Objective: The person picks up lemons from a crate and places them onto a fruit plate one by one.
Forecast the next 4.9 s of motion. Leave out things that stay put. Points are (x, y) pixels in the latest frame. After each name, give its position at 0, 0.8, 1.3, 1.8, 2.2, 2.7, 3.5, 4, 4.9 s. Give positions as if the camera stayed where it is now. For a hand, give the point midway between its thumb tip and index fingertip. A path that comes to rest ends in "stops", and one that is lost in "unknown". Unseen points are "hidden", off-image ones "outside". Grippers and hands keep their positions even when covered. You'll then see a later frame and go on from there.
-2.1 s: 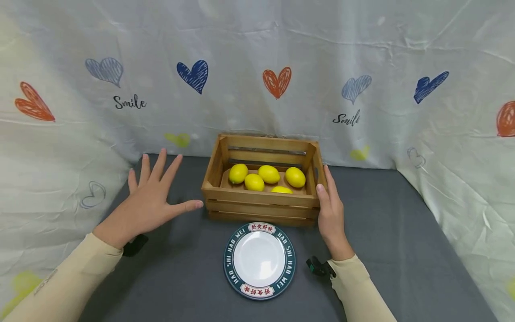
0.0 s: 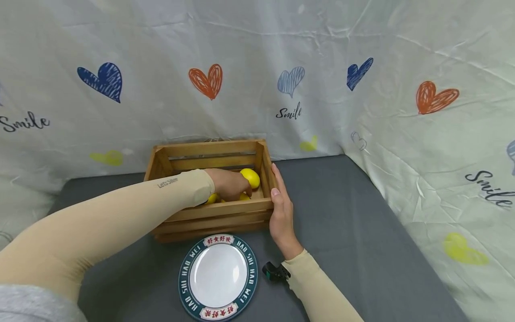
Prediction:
yellow lemon: (241, 197) (234, 187) (210, 184) (197, 233) (199, 256) (203, 261) stops
left hand: (243, 199) (234, 188) (213, 189) (199, 239) (199, 260) (201, 265) (205, 264) (226, 235) (250, 179)

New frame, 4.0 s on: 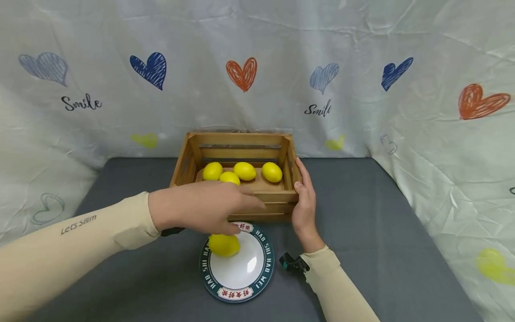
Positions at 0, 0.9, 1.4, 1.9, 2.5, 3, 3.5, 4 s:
yellow lemon: (272, 172) (272, 172) (276, 174) (273, 177) (271, 176) (259, 174) (245, 180) (257, 219)
left hand: (250, 221) (274, 173) (276, 172) (275, 176) (272, 177) (259, 179) (247, 186) (259, 225)

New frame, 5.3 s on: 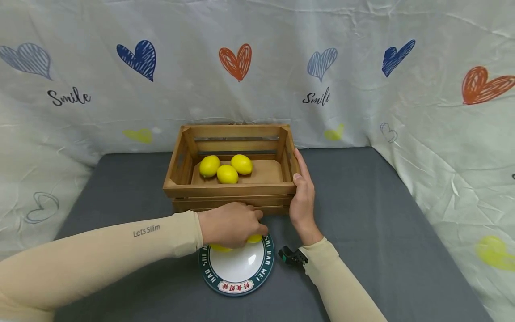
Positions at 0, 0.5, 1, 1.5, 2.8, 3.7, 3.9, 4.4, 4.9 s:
yellow lemon: (241, 165) (241, 165) (241, 165) (241, 165) (246, 171) (235, 164) (230, 164) (214, 170) (209, 205)
left hand: (254, 238) (255, 237) (261, 220) (254, 167) (247, 175) (237, 170) (233, 170) (219, 179) (213, 214)

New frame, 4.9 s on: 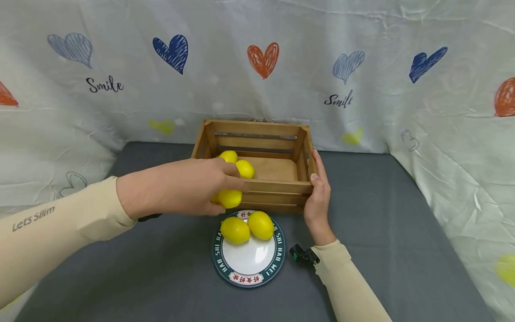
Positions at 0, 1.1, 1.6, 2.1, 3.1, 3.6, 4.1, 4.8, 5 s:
yellow lemon: (229, 197) (232, 269) (236, 261) (232, 254) stops
yellow lemon: (244, 170) (244, 170) (244, 170) (244, 170) (244, 170) (248, 171) (249, 171) (249, 161) (245, 159)
left hand: (232, 205) (228, 274) (230, 261) (252, 227) (253, 170) (250, 173) (247, 177) (249, 166) (246, 165)

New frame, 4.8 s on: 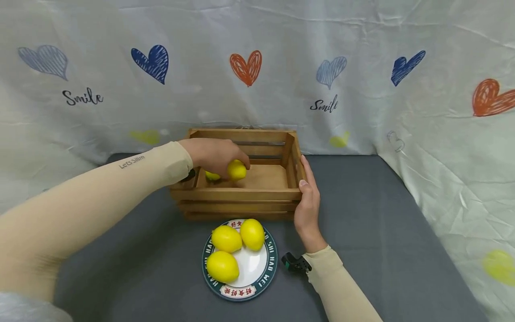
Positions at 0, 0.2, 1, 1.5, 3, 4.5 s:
yellow lemon: (236, 170) (233, 168) (245, 213) (255, 256) (248, 281) (258, 266)
left hand: (237, 175) (234, 174) (248, 218) (255, 259) (246, 287) (241, 167)

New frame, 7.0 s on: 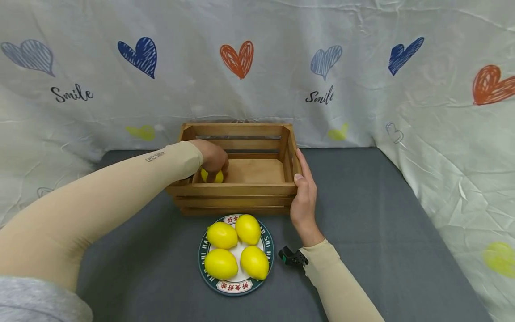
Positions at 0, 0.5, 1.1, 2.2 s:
yellow lemon: (212, 175) (215, 173) (209, 160) (230, 275)
left hand: (217, 178) (218, 176) (217, 165) (235, 275)

